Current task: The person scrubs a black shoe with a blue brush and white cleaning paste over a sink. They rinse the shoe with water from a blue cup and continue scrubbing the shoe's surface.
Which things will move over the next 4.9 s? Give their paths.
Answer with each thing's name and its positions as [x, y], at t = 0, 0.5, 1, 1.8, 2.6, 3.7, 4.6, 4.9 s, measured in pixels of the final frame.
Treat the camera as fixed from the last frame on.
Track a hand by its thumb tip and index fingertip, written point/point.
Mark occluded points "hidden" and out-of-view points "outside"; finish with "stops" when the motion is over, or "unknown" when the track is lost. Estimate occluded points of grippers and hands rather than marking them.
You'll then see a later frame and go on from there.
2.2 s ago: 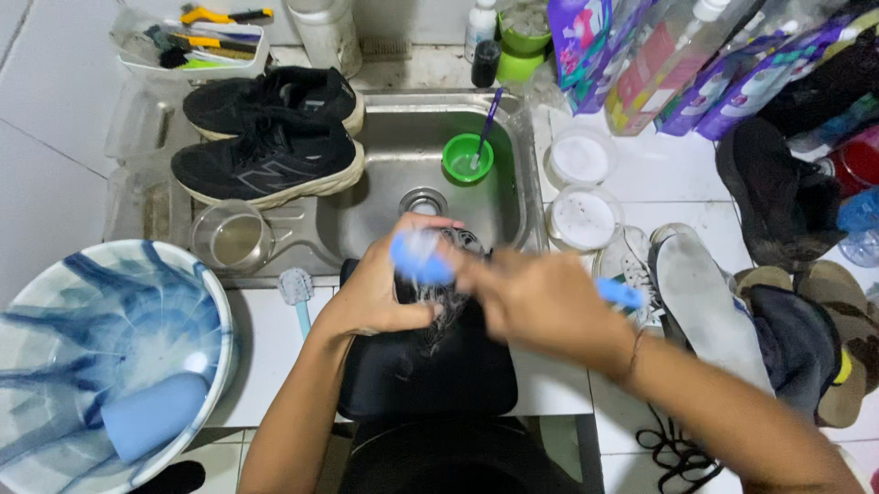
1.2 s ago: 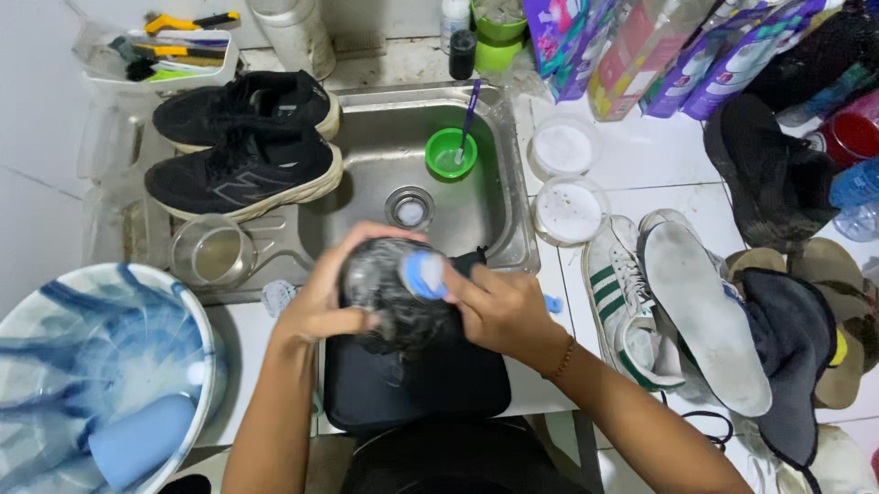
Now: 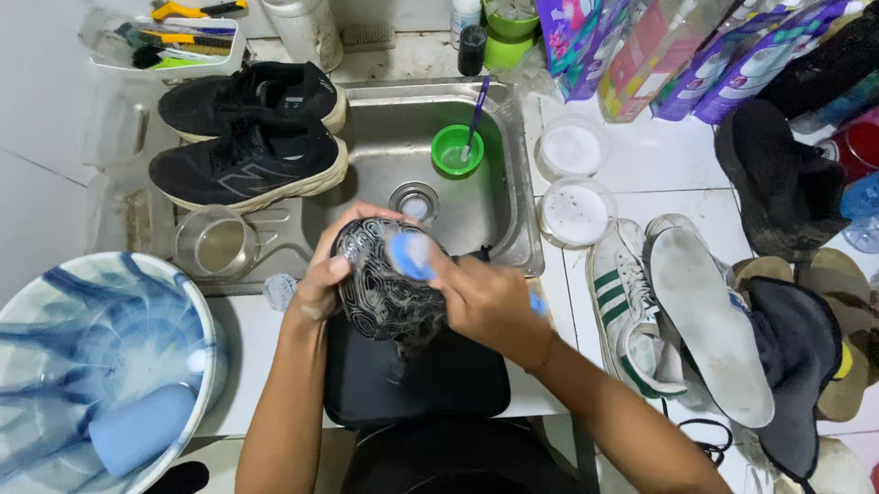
black shoe: [389, 283] [385, 275] [376, 264] [363, 278] [349, 308] [342, 318] [344, 328] [337, 312]
blue long-handled brush: [464, 277] [479, 304] [446, 344] [426, 340] [449, 341] [436, 368] [482, 345] [490, 349]
left hand: [348, 267]/[401, 208] [292, 219]/[391, 207] [309, 208]/[364, 197] [305, 246]/[332, 213] [290, 303]/[316, 255] [260, 331]/[273, 286] [264, 333]/[265, 298] [288, 320]/[276, 314]
right hand: [435, 282]/[421, 245] [448, 307]/[440, 279] [421, 341]/[409, 315] [398, 339]/[388, 327] [422, 333]/[416, 329] [413, 360]/[398, 363] [457, 328]/[455, 308] [461, 344]/[451, 310]

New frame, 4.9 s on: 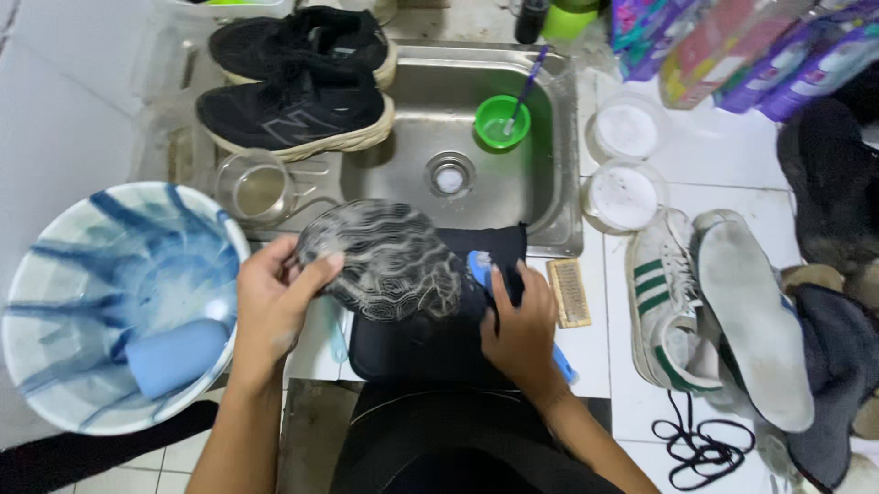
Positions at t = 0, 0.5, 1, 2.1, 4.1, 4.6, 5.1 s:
black shoe: [379, 261] [191, 150] hidden [392, 102] [456, 89] [451, 93] [453, 98]
light blue plastic cup: [176, 358] hidden hidden [459, 77] outside outside outside
left hand: [331, 262]/[319, 256] [139, 164]/[121, 148] unknown
right hand: [492, 310]/[487, 275] [308, 356]/[286, 348] [139, 418]/[100, 371] [435, 163]/[454, 4] [525, 30]/outside [544, 26]/outside [525, 14]/outside

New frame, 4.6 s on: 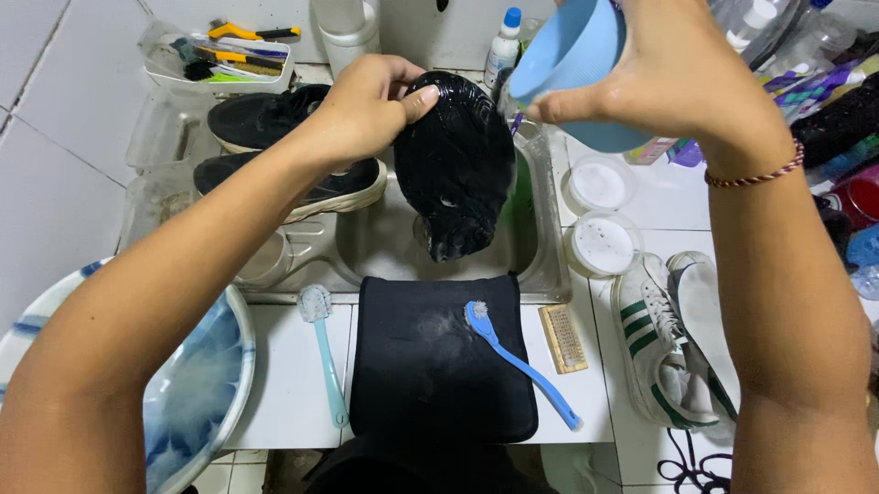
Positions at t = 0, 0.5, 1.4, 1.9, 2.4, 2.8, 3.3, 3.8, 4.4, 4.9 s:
black shoe: [455, 162] [456, 165] [448, 157] [431, 127] [426, 116] [400, 109] [392, 121] [386, 150] [364, 221] [392, 227]
light blue plastic cup: [577, 75] [563, 64] [515, 96] [542, 138] [521, 134] [545, 181] [335, 354] [285, 387] [289, 370] [289, 370]
left hand: [434, 93]/[433, 99] [433, 94]/[433, 70] [413, 51]/[391, 33] [372, 20]/[363, 17] [358, 24]/[352, 19] [313, 23]/[311, 13] [330, 27]/[326, 5] [350, 55]/[340, 34] [410, 139]/[406, 136] [428, 137]/[419, 142]
right hand: [543, 113]/outside [527, 104]/outside [485, 152]/[498, 38] [511, 181]/[517, 85] [492, 181]/[500, 80] [517, 230]/[521, 138] [339, 392]/[326, 313] [296, 422]/[279, 352] [289, 418]/[285, 333] [485, 324]/[493, 309]

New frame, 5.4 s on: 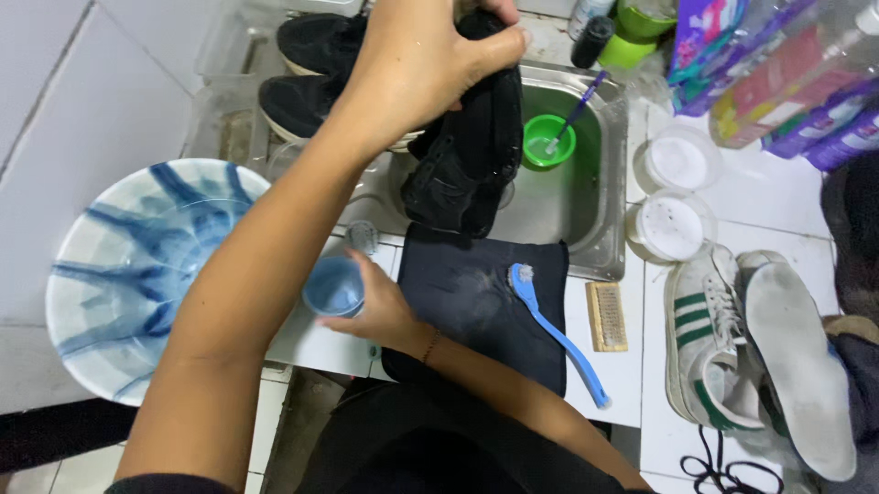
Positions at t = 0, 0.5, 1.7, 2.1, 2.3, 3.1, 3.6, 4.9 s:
black shoe: [470, 137] [432, 133] [458, 135] [468, 158] [493, 194] [530, 245] [510, 252] [516, 261]
blue long-handled brush: [559, 336] [559, 336] [559, 336] [559, 336] [559, 336] [731, 271] [754, 252] [633, 208]
light blue plastic cup: [334, 285] [346, 278] [366, 269] stops
pale teal brush: [363, 247] [363, 247] [430, 278] [656, 329] [668, 313] [751, 260] stops
left hand: [516, 41]/[508, 29] [486, 33]/[481, 21] [491, 28]/[444, 26] [514, 69]/[506, 60] [528, 130]/[524, 115] [523, 247]/[546, 181] [529, 249]/[520, 187] [541, 258]/[515, 215]
right hand: [322, 327]/[348, 250] [337, 317]/[365, 244] [418, 310]/[425, 278] [622, 358]/[640, 334] [634, 361]/[648, 338] [692, 226]/[690, 238] [696, 229]/[702, 224] [603, 172]/[596, 203]

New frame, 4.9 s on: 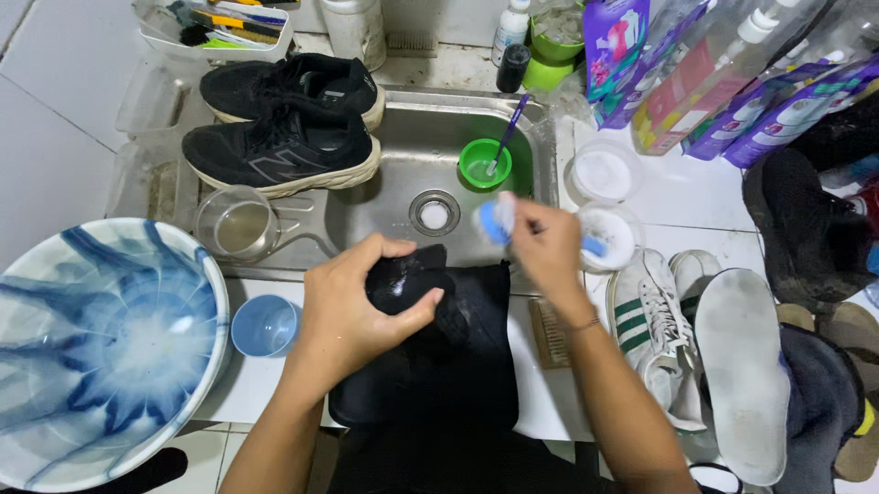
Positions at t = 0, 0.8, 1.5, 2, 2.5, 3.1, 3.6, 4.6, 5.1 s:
black shoe: [416, 302] [404, 309] [387, 324] [373, 332] [369, 345] [373, 354] [361, 376] [359, 367] [367, 358]
blue long-handled brush: [538, 233] [461, 236] [447, 255] [432, 259] [460, 253] [487, 273] [469, 303] [441, 284] [463, 261]
left hand: [441, 297]/[412, 256] [400, 307]/[380, 268] [385, 333]/[364, 291] [357, 341]/[339, 312] [349, 357]/[320, 336] [344, 374]/[314, 349] [346, 399]/[310, 378] [351, 389]/[316, 364] [355, 384]/[321, 360]
right hand: [506, 201]/[507, 230] [410, 210]/[419, 250] [406, 237]/[420, 271] [398, 244]/[414, 274] [413, 261]/[442, 275] [439, 269]/[453, 286] [425, 277]/[436, 302] [392, 285]/[417, 302] [417, 272]/[445, 289]

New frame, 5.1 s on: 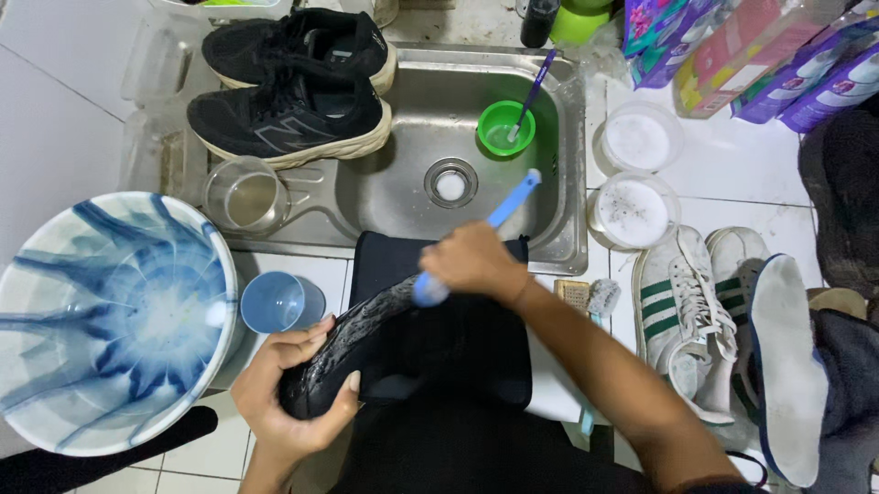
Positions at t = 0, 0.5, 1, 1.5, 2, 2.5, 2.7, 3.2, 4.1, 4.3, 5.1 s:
black shoe: [368, 346] [365, 349] [366, 360] [364, 346] [376, 346] [400, 264] [432, 222] [411, 243] [395, 234] [405, 248] [398, 224]
blue long-handled brush: [475, 239] [468, 247] [439, 269] [458, 260] [505, 252] [505, 265] [531, 245] [508, 297] [458, 319] [447, 267] [454, 270]
left hand: [355, 373]/[319, 348] [353, 368]/[317, 345] [381, 368]/[345, 344] [374, 362]/[338, 337] [340, 392]/[304, 364] [403, 381]/[343, 382] [420, 403]/[394, 351] [359, 190]/[352, 110] [354, 161]/[345, 142] [357, 169]/[355, 150] [331, 166]/[344, 152]
right hand: [426, 250]/[457, 267] [420, 247]/[446, 268] [393, 271]/[414, 287] [409, 263]/[429, 285] [455, 237]/[469, 258] [459, 229]/[470, 201] [479, 206]/[490, 202] [467, 241]/[466, 234] [413, 305]/[417, 265] [400, 248]/[411, 208] [412, 264]/[411, 245]

